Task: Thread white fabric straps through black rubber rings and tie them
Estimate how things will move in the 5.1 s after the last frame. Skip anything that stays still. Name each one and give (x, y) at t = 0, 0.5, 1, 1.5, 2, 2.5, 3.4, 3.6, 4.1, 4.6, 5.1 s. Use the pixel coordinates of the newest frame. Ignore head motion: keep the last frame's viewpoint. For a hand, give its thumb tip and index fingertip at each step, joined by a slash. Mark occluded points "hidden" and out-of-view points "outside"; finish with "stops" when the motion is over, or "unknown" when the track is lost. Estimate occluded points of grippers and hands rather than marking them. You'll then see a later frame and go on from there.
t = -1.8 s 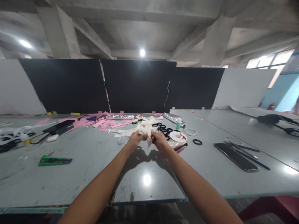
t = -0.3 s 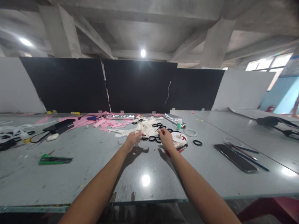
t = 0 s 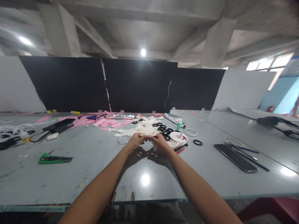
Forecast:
left hand: (148, 136)/(147, 140) (149, 135)/(146, 137) (146, 132)/(143, 135) (144, 131)/(143, 134) (145, 131)/(143, 135) (149, 135)/(145, 137) (144, 132)/(143, 137) (144, 132)/(143, 135) (147, 134)/(145, 139) (148, 135)/(147, 138) (146, 132)/(146, 135)

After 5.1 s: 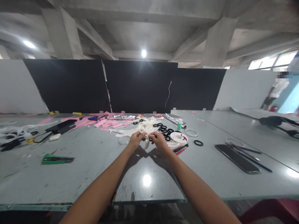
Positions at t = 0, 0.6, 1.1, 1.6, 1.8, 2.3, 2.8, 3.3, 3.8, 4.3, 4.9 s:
white printed fabric ribbon: (147, 141) (146, 140) (147, 142) (146, 152) stops
thin silver wire coil: (124, 141) (124, 141) (124, 141) (124, 141) (125, 140) (128, 139) (145, 135) (147, 135) (143, 134) (142, 132) (134, 139)
left hand: (146, 133)/(146, 135) (146, 134)/(145, 137) (150, 137)/(150, 139) (146, 143)/(145, 143) (132, 139)/(134, 137) (131, 135)/(132, 135) (148, 137)/(148, 137) (150, 138)/(150, 137) (149, 137)/(148, 139) (148, 137)/(147, 139) (138, 137)/(138, 138)
right hand: (149, 136)/(149, 137) (148, 137)/(147, 137) (150, 137)/(149, 131) (159, 131)/(156, 130) (156, 134)/(154, 133) (149, 139)/(146, 136) (149, 137)/(149, 129) (151, 134)/(151, 134) (150, 135)/(149, 134) (150, 135)/(148, 136) (157, 130)/(157, 129)

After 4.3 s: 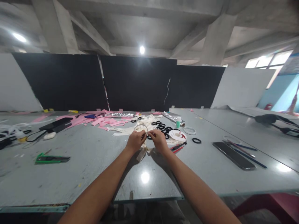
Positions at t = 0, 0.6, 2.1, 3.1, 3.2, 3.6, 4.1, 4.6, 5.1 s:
white printed fabric ribbon: (143, 151) (143, 151) (143, 143) (144, 145) (144, 146) (148, 147) (153, 142) (153, 143) (147, 143)
thin silver wire coil: (141, 130) (133, 137) (129, 138) stops
left hand: (147, 135)/(145, 137) (137, 135)/(136, 136) (147, 138)/(146, 136) (148, 138)/(147, 141) (149, 139)/(148, 142) (152, 141)/(150, 146) (148, 144)/(147, 143) (149, 136)/(151, 135) (146, 135)/(145, 140)
right hand: (149, 133)/(147, 134) (156, 128)/(155, 127) (148, 135)/(145, 135) (154, 130)/(153, 126) (154, 130)/(154, 125) (155, 130)/(156, 125) (162, 126)/(164, 122) (157, 127)/(158, 123) (150, 133)/(150, 127)

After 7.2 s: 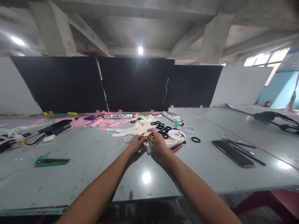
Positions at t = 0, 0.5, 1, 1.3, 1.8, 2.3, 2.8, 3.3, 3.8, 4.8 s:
white printed fabric ribbon: (148, 144) (147, 143) (145, 143) (142, 143) (143, 143) (141, 143) (145, 139) (145, 140) (147, 137) (149, 172)
left hand: (148, 138)/(148, 141) (147, 137)/(148, 140) (147, 137)/(148, 140) (145, 137)/(145, 140) (146, 136)/(146, 140) (145, 135)/(144, 140) (146, 136)/(144, 140) (145, 138)/(145, 140) (146, 135)/(145, 138) (148, 168)/(147, 177)
right hand: (149, 137)/(147, 132) (149, 135)/(152, 129) (148, 135)/(147, 139) (147, 136)/(146, 139) (148, 136)/(147, 138) (146, 136)/(145, 137) (148, 136)/(146, 133) (148, 137)/(146, 139) (149, 134)/(148, 137) (150, 169)/(148, 168)

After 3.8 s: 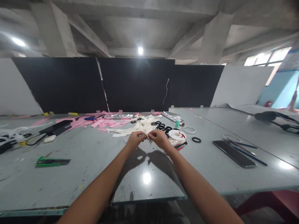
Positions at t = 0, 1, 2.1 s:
white printed fabric ribbon: (148, 138) (151, 174) (150, 182)
left hand: (147, 136)/(146, 139) (149, 170)/(148, 179) (148, 177)/(151, 176)
right hand: (149, 135)/(149, 139) (151, 171)/(149, 170) (152, 176)/(148, 174)

